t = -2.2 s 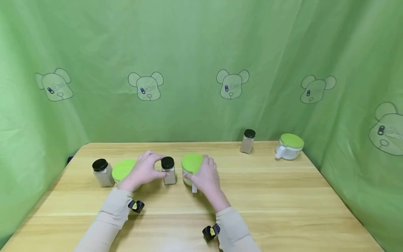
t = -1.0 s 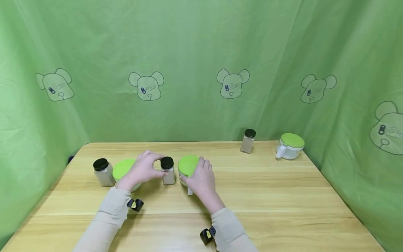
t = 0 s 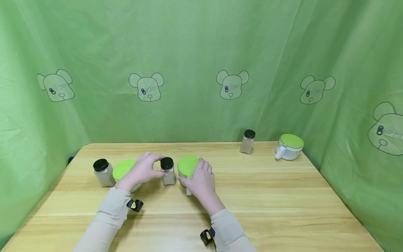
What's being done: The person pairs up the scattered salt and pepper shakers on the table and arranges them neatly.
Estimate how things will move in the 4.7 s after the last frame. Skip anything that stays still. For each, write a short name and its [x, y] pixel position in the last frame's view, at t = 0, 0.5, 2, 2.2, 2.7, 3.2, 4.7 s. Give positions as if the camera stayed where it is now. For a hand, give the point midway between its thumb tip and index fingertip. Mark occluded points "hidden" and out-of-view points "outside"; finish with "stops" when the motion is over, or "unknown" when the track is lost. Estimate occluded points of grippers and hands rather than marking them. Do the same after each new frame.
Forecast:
left hand: [177, 166] [178, 163] [204, 152] [209, 152] [227, 146] [239, 141] [252, 136]
right hand: [200, 166] [200, 160] [236, 150] [241, 152] [254, 148] [265, 143] [298, 136]

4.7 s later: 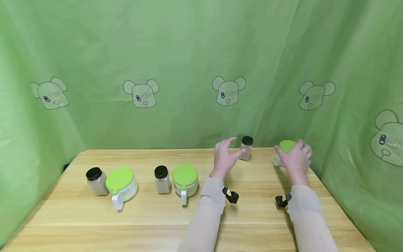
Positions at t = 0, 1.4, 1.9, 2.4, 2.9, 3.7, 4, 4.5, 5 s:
white seasoning pot with green lid: [287, 153] [288, 153] [288, 153] [287, 153] [287, 154] [283, 153] [282, 153] [282, 155] [278, 159]
left hand: [250, 143] [257, 143] [257, 144] [256, 145] [256, 146] [254, 146] [255, 146] [254, 148] [256, 150]
right hand: [297, 142] [299, 147] [299, 147] [298, 148] [297, 148] [293, 147] [293, 148] [292, 150] [287, 153]

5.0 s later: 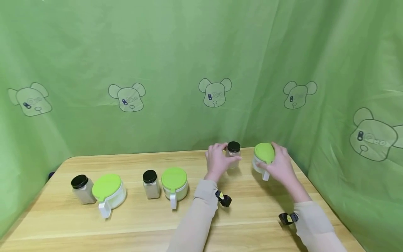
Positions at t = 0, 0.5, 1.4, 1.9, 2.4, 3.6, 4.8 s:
glass shaker with black lid: [233, 154] [234, 158] [229, 164] [226, 168] [225, 171] [223, 177] [222, 179]
white seasoning pot with green lid: [264, 158] [263, 164] [260, 169] [254, 170] [251, 172] [246, 178] [243, 181]
left hand: [244, 150] [244, 154] [240, 160] [237, 163] [236, 167] [234, 172] [233, 175]
right hand: [274, 152] [273, 157] [270, 161] [263, 163] [260, 164] [255, 171] [253, 174]

